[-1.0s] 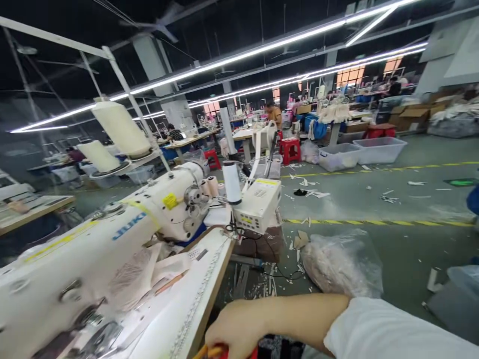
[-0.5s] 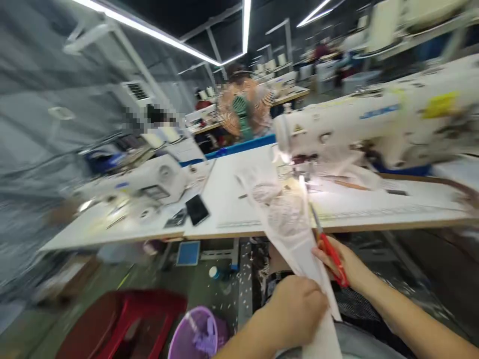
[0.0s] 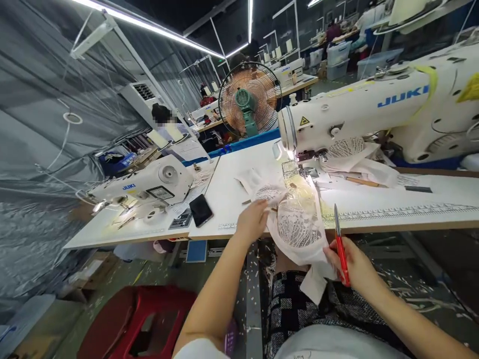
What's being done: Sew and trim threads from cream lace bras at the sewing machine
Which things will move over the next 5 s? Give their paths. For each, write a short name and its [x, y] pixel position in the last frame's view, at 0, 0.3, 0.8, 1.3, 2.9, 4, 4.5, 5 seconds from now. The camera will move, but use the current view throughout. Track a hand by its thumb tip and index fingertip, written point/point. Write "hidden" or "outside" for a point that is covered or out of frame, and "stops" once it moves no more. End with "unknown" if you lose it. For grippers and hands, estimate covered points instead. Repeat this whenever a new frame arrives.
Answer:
red and orange handled scissors: [341, 245] [343, 241] [355, 250] [364, 287] [386, 320] hidden [353, 337] [362, 299]
cream lace bra: [293, 224] [295, 224] [292, 241] [292, 273] [340, 316] [316, 307] [312, 297] [329, 314]
left hand: [267, 213]/[269, 206] [274, 214]/[266, 199] [251, 230]/[248, 211] [285, 258]/[312, 259] [321, 289]/[327, 296] [295, 257]/[309, 266] [298, 260]/[291, 277] [321, 274]/[319, 292]
right hand: [321, 248]/[331, 251] [322, 242]/[330, 245] [325, 248]/[332, 251] [334, 275]/[339, 274] [386, 335]/[405, 331] unknown

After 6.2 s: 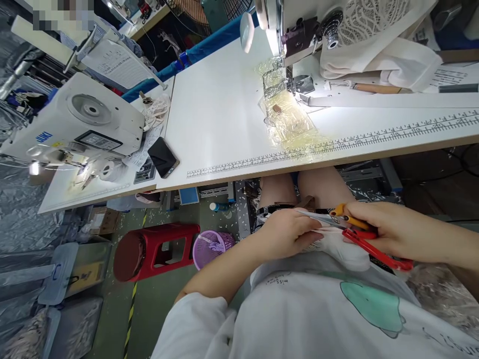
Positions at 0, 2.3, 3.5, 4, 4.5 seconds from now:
red and orange handled scissors: [352, 228] [361, 216] hidden [403, 202] [338, 205]
cream lace bra: [329, 244] [315, 225] [319, 226] [321, 222] [315, 233]
left hand: [323, 238]/[323, 233] [317, 206]/[304, 209] [318, 197]/[303, 204] [318, 207]/[313, 205] [314, 210]/[312, 212]
right hand: [347, 233]/[358, 235] [340, 233]/[349, 222] unknown

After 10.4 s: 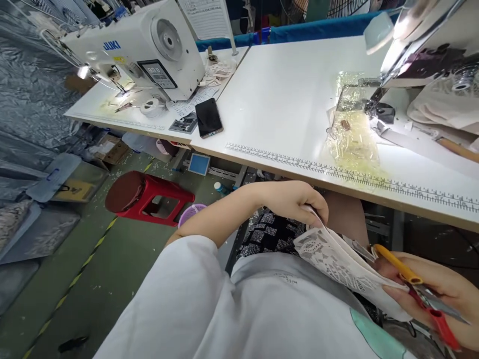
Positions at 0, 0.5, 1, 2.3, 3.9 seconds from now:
red and orange handled scissors: [419, 291] [434, 311] hidden outside hidden
cream lace bra: [344, 265] [342, 269] [338, 270] [372, 255] hidden
left hand: [320, 229]/[323, 233] [332, 227]/[325, 218] [342, 226]/[362, 214] [359, 230]/[362, 232] unknown
right hand: [383, 278]/[388, 287] [386, 294]/[388, 296] unknown

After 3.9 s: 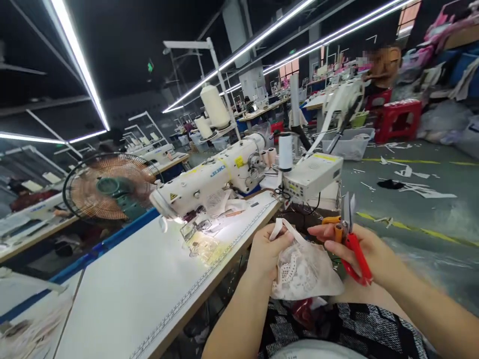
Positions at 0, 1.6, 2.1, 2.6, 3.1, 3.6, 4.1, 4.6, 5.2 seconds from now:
red and orange handled scissors: [349, 237] outside outside hidden hidden hidden hidden hidden hidden
cream lace bra: [301, 267] outside outside hidden hidden hidden hidden hidden hidden
left hand: [300, 236]/[290, 239] outside outside unknown
right hand: [324, 244]/[324, 241] outside outside unknown

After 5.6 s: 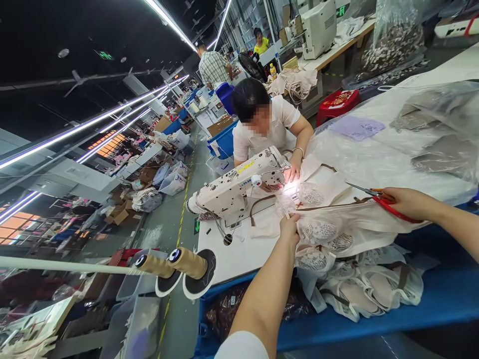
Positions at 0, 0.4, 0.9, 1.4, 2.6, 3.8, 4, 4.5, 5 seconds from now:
red and orange handled scissors: [382, 198] [380, 200] [377, 198] hidden [371, 195] [392, 209] [388, 209] [323, 218] [331, 218]
cream lace bra: [337, 223] [337, 224] [333, 224] [340, 214] [332, 217] [340, 233] [339, 234] [331, 248] [332, 251]
left hand: [302, 213]/[294, 217] [301, 214]/[292, 218] [297, 213]/[291, 217] [298, 200]/[298, 204] [296, 202]/[291, 209] [294, 213]/[294, 217] [296, 213]/[297, 218] [312, 220]/[311, 225] [318, 223]/[317, 223]

